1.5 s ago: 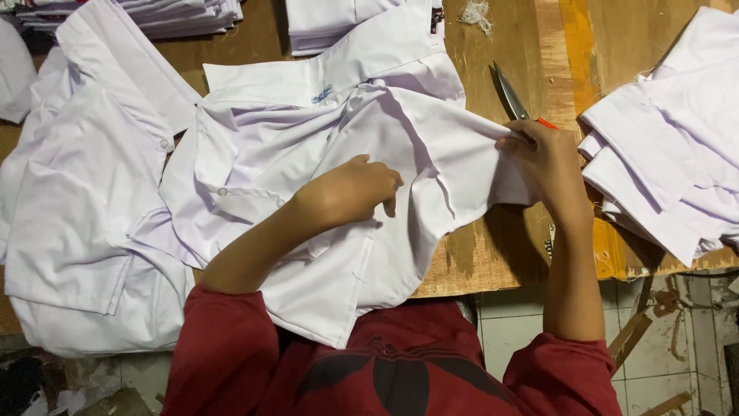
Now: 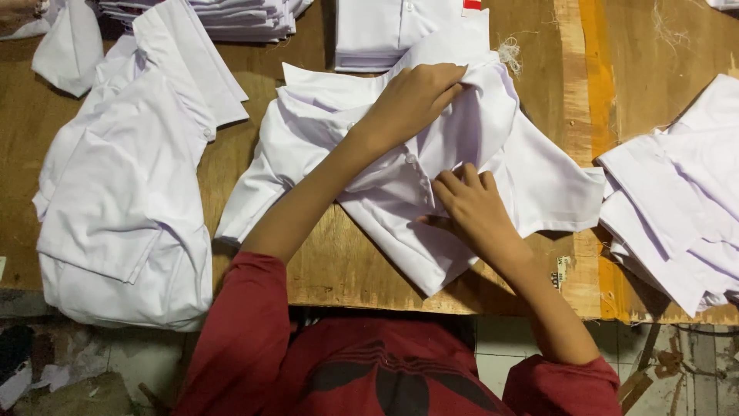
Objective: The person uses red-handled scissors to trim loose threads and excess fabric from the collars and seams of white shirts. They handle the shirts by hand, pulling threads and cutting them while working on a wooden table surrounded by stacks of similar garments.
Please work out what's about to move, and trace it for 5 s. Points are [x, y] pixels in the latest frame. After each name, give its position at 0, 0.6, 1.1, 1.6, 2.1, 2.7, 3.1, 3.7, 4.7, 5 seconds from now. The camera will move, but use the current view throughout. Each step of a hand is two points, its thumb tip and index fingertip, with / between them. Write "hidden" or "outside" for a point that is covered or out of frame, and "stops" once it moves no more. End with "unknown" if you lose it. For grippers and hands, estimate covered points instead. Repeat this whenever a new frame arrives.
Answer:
white collared shirt: [421, 162] [437, 160] [420, 166] [422, 163] [422, 169] [404, 182] [416, 190] [433, 194] [422, 191] [426, 192]
left hand: [457, 87]/[446, 93] [402, 182]/[411, 137] [359, 206]/[365, 206] [361, 158]/[352, 158] [311, 152]/[310, 118] [290, 125]/[275, 107] [311, 136]/[287, 124] [319, 133]/[299, 118] [322, 150]/[331, 128] [323, 159]/[327, 120]
right hand: [426, 216]/[435, 181] [403, 257]/[386, 240] [440, 241]/[458, 190] [457, 244]/[460, 254] [445, 276]/[429, 276] [361, 147]/[357, 132] [375, 185]/[372, 168] [383, 184]/[383, 179] [416, 87]/[410, 67] [366, 133]/[363, 95]

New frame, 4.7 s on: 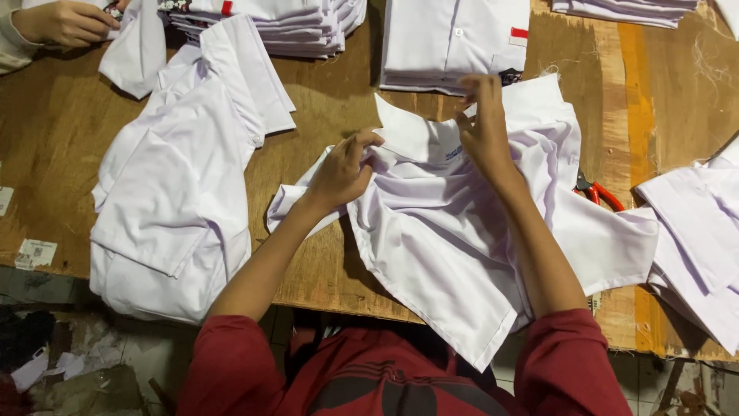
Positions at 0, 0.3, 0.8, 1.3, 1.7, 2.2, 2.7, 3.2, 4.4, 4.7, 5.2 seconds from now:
white collared shirt: [462, 208] [466, 210] [468, 211] [464, 209] [469, 212] [469, 201] [470, 201] [467, 181] [478, 186] [477, 196] [467, 201]
left hand: [365, 162]/[377, 142] [366, 171]/[375, 134] [367, 160]/[361, 121] [369, 150]/[380, 141] [383, 163]/[379, 155] [382, 166]/[376, 161] [378, 143]/[373, 131] [345, 29]/[346, 33] [401, 72]/[423, 37] [392, 102]/[427, 35] [351, 106]/[386, 35]
right hand: [463, 108]/[460, 89] [411, 149]/[411, 113] [433, 115]/[447, 122] [415, 128]/[425, 103] [396, 156]/[397, 141] [421, 133]/[421, 128] [387, 194]/[395, 193] [418, 186]/[442, 187] [443, 241]/[430, 203] [506, 245]/[490, 206] [514, 230]/[502, 211]

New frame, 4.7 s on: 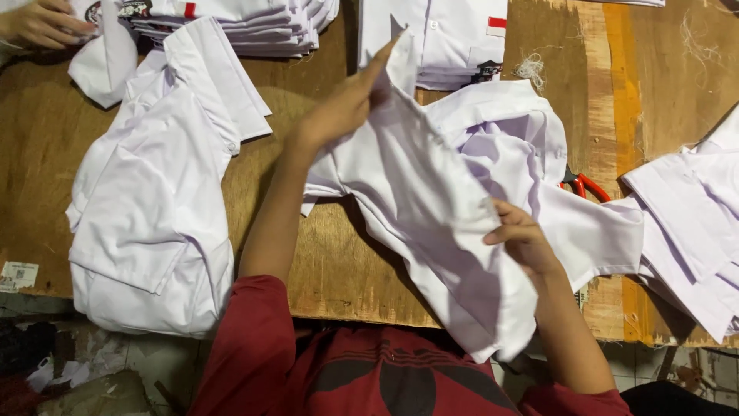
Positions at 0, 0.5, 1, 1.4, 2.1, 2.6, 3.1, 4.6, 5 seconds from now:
white collared shirt: [456, 196] [445, 202] [437, 199] [438, 203] [422, 186] [441, 192] [429, 196] [425, 210] [420, 209]
left hand: [363, 104]/[394, 34] [321, 112]/[349, 37] [296, 119]/[327, 32] [298, 101]/[331, 25] [289, 64]/[305, 5] [296, 48]/[299, 15] [324, 57]/[320, 31] [323, 253]/[345, 238] [340, 244]/[335, 239]
right hand: [488, 244]/[472, 204] [496, 228]/[484, 208] [456, 294]/[438, 270] [504, 264]/[484, 231] [547, 227]/[546, 216] [478, 264]/[474, 269] [336, 315]/[316, 306] [548, 271]/[550, 266] [414, 250]/[408, 229]

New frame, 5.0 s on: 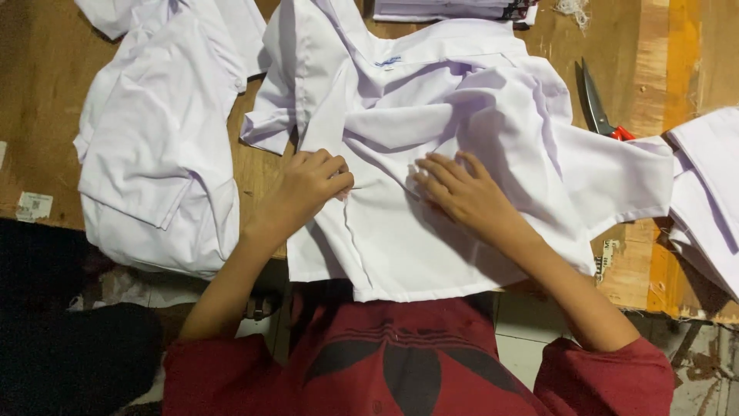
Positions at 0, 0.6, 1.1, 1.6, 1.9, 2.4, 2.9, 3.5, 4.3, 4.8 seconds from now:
white collared shirt: [433, 156] [448, 159] [454, 158] [457, 157] [457, 160] [444, 157] [441, 157] [446, 157] [434, 163] [430, 170]
left hand: [347, 191]/[341, 185] [366, 201]/[353, 203] [364, 203]/[355, 209] [359, 203]/[355, 201] [365, 114]/[328, 84] [282, 78]/[285, 29] [258, 77]/[277, 12] [296, 90]/[291, 21] [280, 48]/[276, 21] [280, 52]/[290, 40]
right hand: [424, 199]/[419, 176] [460, 184]/[469, 160] [387, 204]/[384, 201] [410, 224]/[414, 227] [379, 231]/[378, 223] [332, 128]/[326, 123] [403, 48]/[399, 49] [339, 118]/[341, 116] [520, 173]/[522, 154] [624, 147]/[641, 151]

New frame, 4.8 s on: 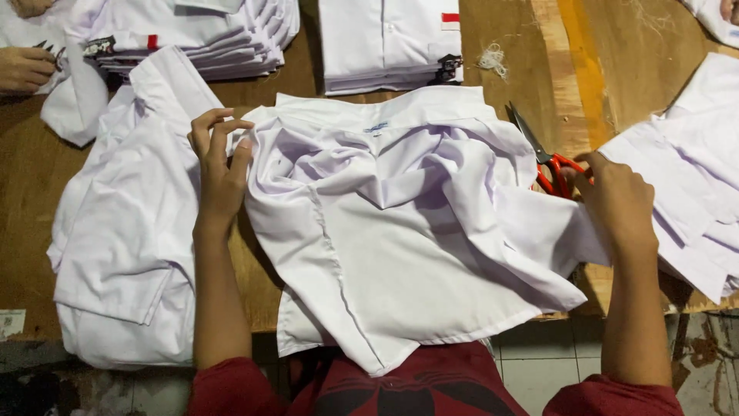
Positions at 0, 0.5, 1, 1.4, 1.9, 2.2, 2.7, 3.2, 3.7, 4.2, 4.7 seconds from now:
red-handled scissors: [545, 158] [547, 146] [509, 97] [384, 155] [375, 170] [370, 167] [373, 168] [370, 171] [366, 169] [373, 153] [367, 172]
left hand: [244, 143]/[252, 131] [270, 172]/[279, 167] [292, 183]/[284, 181] [285, 173]/[276, 174] [283, 174]/[276, 175] [278, 178]/[272, 176] [279, 181]/[272, 178] [277, 180]/[272, 179] stops
right hand: [561, 170]/[577, 170] [546, 168]/[567, 179] [519, 117]/[527, 97] [414, 190]/[399, 148] [396, 192]/[388, 157] [391, 187]/[384, 153] [393, 186]/[386, 156] [392, 191]/[382, 158] [386, 183]/[381, 158] [391, 170]/[387, 143] [386, 184]/[382, 160]

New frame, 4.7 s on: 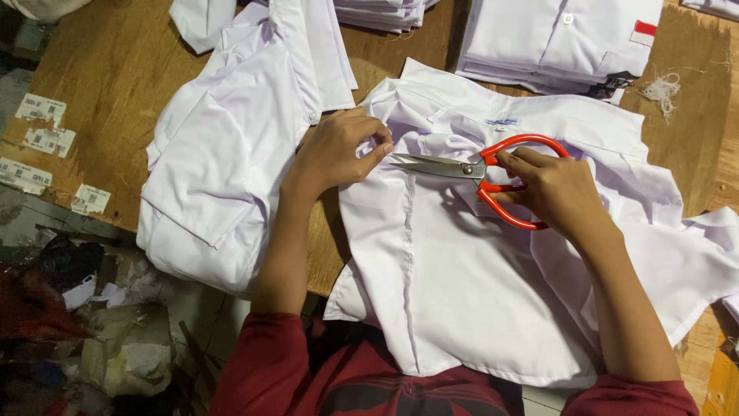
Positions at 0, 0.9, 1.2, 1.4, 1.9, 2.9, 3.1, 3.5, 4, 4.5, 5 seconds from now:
red-handled scissors: [482, 171] [477, 172] [476, 171] [477, 172] [478, 171] [503, 159] [502, 158] [499, 164] [499, 165] [500, 173] [502, 190]
left hand: [388, 145]/[383, 145] [389, 146]/[383, 147] [389, 145]/[383, 147] [390, 145]/[385, 146] [390, 144]/[384, 143] [387, 152]/[390, 140] [399, 163]/[398, 157] [399, 151]/[396, 158] [405, 154]/[400, 151] [409, 155]/[401, 155] [409, 163]/[401, 163]
right hand: [493, 190]/[499, 163] [489, 186]/[491, 163] [491, 186]/[494, 163] [491, 186]/[494, 164] [494, 182]/[491, 162] [500, 194]/[530, 160] [513, 189]/[524, 155] [522, 186]/[525, 159] [520, 187]/[524, 158] [525, 188]/[524, 166] [521, 205]/[532, 195]

